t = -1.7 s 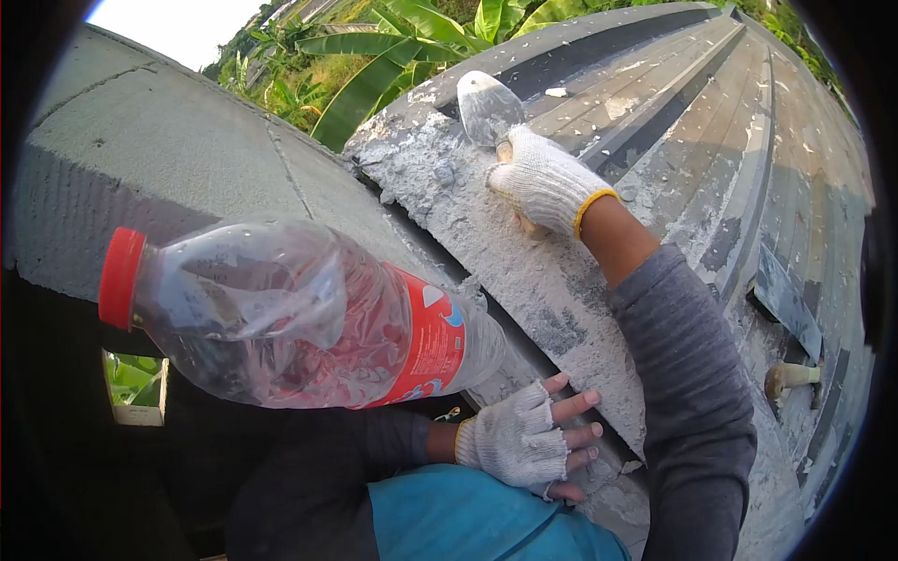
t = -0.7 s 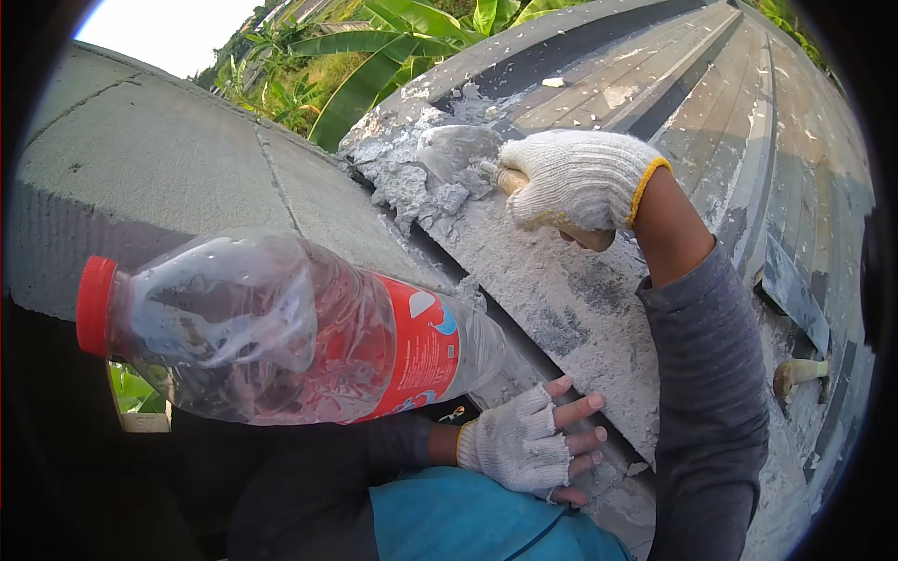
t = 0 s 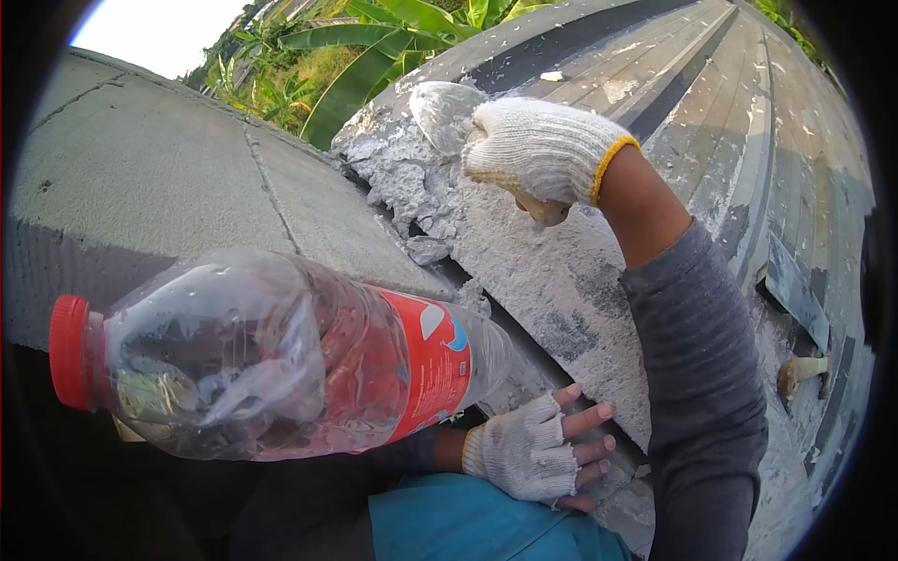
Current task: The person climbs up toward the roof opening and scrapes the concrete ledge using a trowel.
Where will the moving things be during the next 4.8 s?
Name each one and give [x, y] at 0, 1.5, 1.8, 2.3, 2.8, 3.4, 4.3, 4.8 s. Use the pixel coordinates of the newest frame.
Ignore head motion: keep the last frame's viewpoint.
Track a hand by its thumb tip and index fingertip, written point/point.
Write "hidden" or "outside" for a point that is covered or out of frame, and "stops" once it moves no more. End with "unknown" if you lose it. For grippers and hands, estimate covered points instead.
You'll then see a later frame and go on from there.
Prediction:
steel trowel with wooden handle: [460, 129] [455, 223] [480, 218] [503, 261] [583, 308] [622, 341] [513, 127] [457, 101]
right hand: [545, 182]/[513, 173] [543, 283]/[497, 263] [553, 254]/[530, 220] [571, 312]/[547, 263] [651, 397]/[638, 294] [678, 447]/[674, 346] [504, 177]/[513, 167] [461, 130]/[465, 127]

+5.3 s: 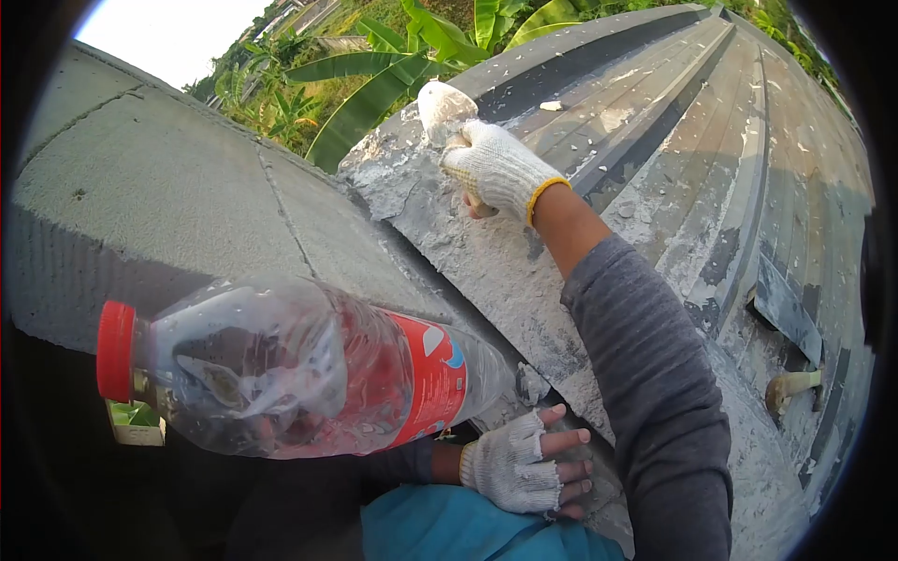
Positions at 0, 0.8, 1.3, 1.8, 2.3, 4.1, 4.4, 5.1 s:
steel trowel with wooden handle: [449, 123] [405, 144] [390, 159] [383, 140] [408, 104] [363, 150] [390, 85] [609, 99]
left hand: [575, 505]/[579, 477] [563, 511]/[574, 484] [569, 509]/[580, 483] [554, 503]/[567, 490] [542, 506]/[570, 500] [537, 451]/[547, 467] [554, 490]/[568, 477] [557, 489]/[582, 492]
right hand: [446, 172]/[447, 154] [436, 218]/[416, 193] [437, 227]/[414, 200] [393, 190]/[397, 184] [396, 136]/[398, 123] [368, 190]/[373, 183] [402, 142]/[400, 122] [618, 100]/[619, 109]

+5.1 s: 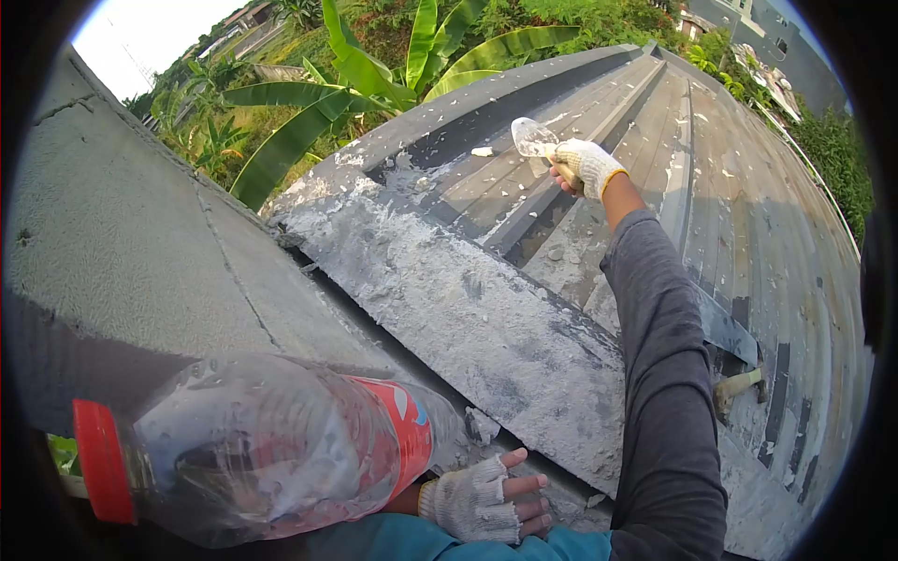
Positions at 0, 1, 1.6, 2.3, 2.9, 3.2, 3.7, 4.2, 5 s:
steel trowel with wooden handle: [542, 146] [501, 179] [483, 188] [480, 195] [494, 189] [548, 267] [573, 462] [659, 512] [708, 523]
angular white mortar chunk: [481, 151] [460, 174] [434, 181] [436, 191] [439, 177] [472, 246] [502, 443] [506, 439] [535, 454]
left hand: [523, 516]/[550, 514] [523, 516]/[549, 508] [525, 517]/[548, 508] [525, 517]/[548, 506] [540, 527]/[548, 509] [533, 542]/[537, 515] [524, 536]/[513, 525] [520, 525]/[517, 496] [514, 517]/[517, 485]
right hand: [550, 147]/[550, 156] [541, 178]/[527, 167] [529, 188]/[513, 177] [524, 201]/[509, 184] [541, 201]/[530, 178] [640, 296]/[624, 238] [649, 542]/[651, 477] outside outside/[680, 550]

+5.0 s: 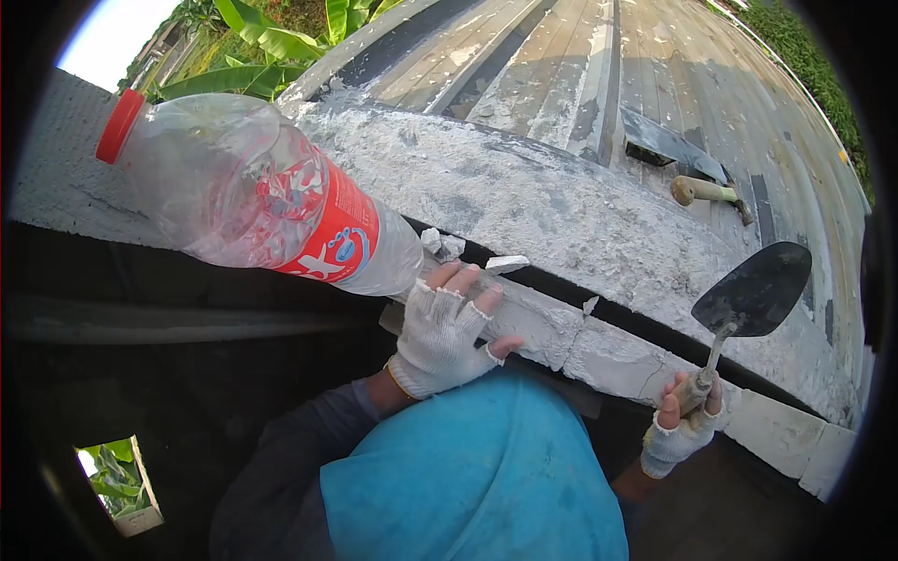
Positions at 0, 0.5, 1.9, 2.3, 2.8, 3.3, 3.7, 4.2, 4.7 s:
steel trowel with wooden handle: [730, 325] [727, 325] [725, 325] [751, 279] [542, 71] [538, 91] [536, 105] [527, 125] [534, 105]
left hand: [514, 346]/[499, 297] [529, 332]/[503, 262] [544, 332]/[516, 263] [538, 351]/[528, 292] [543, 356]/[530, 268] [551, 343]/[534, 257] [550, 342]/[536, 263] [548, 330]/[536, 264] [548, 338]/[535, 263]
right hand: [670, 394]/[712, 366] [668, 397]/[711, 368] [665, 396]/[707, 368] [690, 371]/[725, 329] [587, 81]/[595, 69] [583, 95]/[586, 86] [584, 104]/[585, 96] [572, 113]/[581, 114] [581, 100]/[602, 97]

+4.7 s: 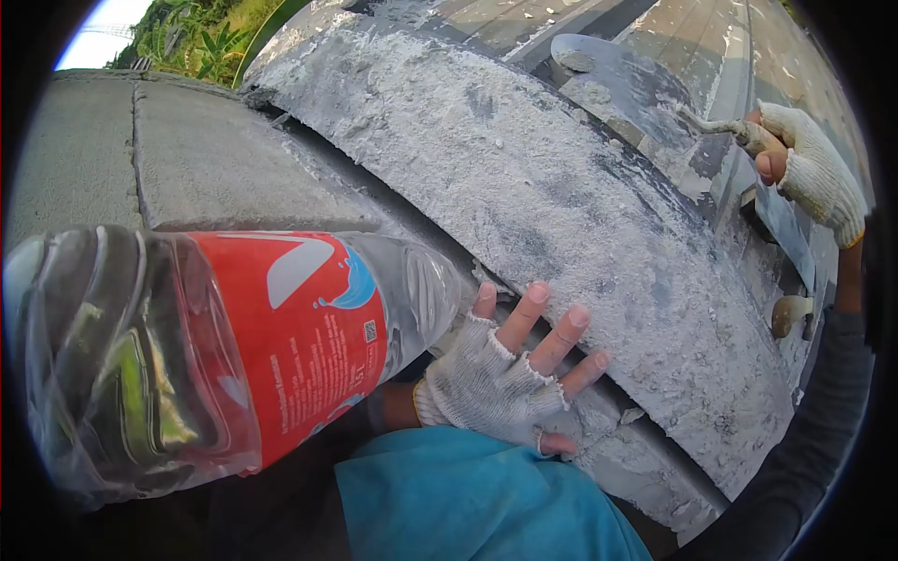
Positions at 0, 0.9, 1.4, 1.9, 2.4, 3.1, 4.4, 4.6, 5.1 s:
steel trowel with wooden handle: [673, 115] [686, 471] [661, 452] [670, 388] [630, 381] [736, 526] [767, 460] [772, 448] [750, 441]
left hand: [571, 454]/[598, 354] [542, 439]/[573, 363] [548, 439]/[567, 370] [550, 439]/[539, 408] [552, 441]/[551, 399] [606, 466]/[642, 419] [592, 487]/[644, 450] stops
right hand: [744, 154]/[758, 150] [664, 550]/[704, 529] [644, 512]/[670, 493] [642, 467]/[678, 439] [627, 460]/[661, 436] [676, 536]/[697, 534] [725, 497]/[738, 489] [731, 486]/[743, 477] [710, 491]/[736, 478]

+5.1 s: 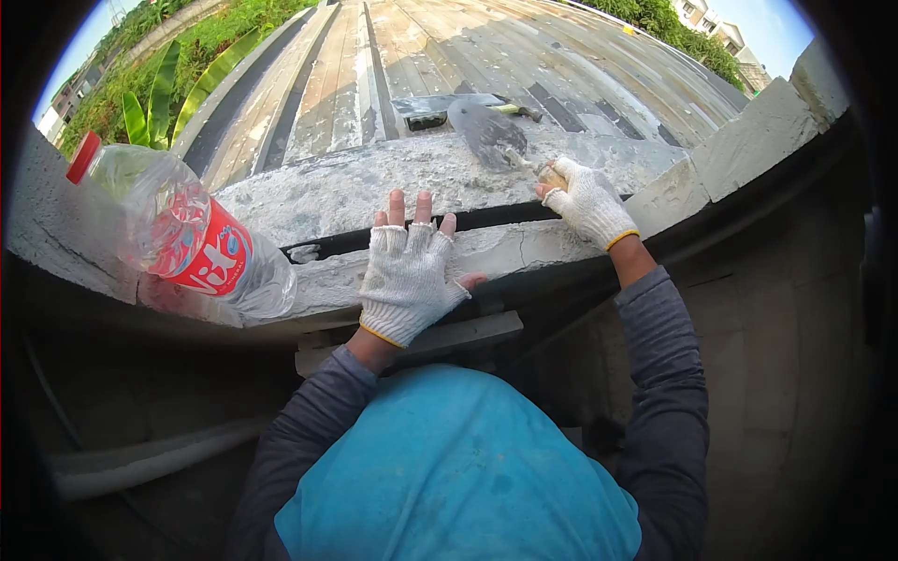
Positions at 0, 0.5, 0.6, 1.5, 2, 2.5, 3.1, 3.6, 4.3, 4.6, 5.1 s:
steel trowel with wooden handle: [508, 151] [506, 149] [493, 166] [671, 309] [652, 386] [642, 382] [613, 351] [608, 355] [610, 355] [603, 333] [548, 185]
left hand: [477, 277]/[448, 215] [477, 277]/[447, 217] [478, 276]/[448, 216] [499, 277]/[493, 215] [550, 218]/[555, 181] [589, 259]/[590, 216] [478, 307]/[468, 252] [532, 283]/[525, 219] [466, 269]/[434, 226] [443, 273]/[416, 231] [440, 271]/[406, 223]
right hand: [540, 188]/[552, 170] [535, 191]/[548, 170] [532, 194]/[544, 172] [636, 355]/[654, 335] [620, 416]/[630, 408] [608, 411]/[619, 402] [593, 386]/[601, 375] [583, 392]/[593, 382] [587, 390]/[595, 379] [589, 382]/[605, 360] [581, 214]/[592, 198]

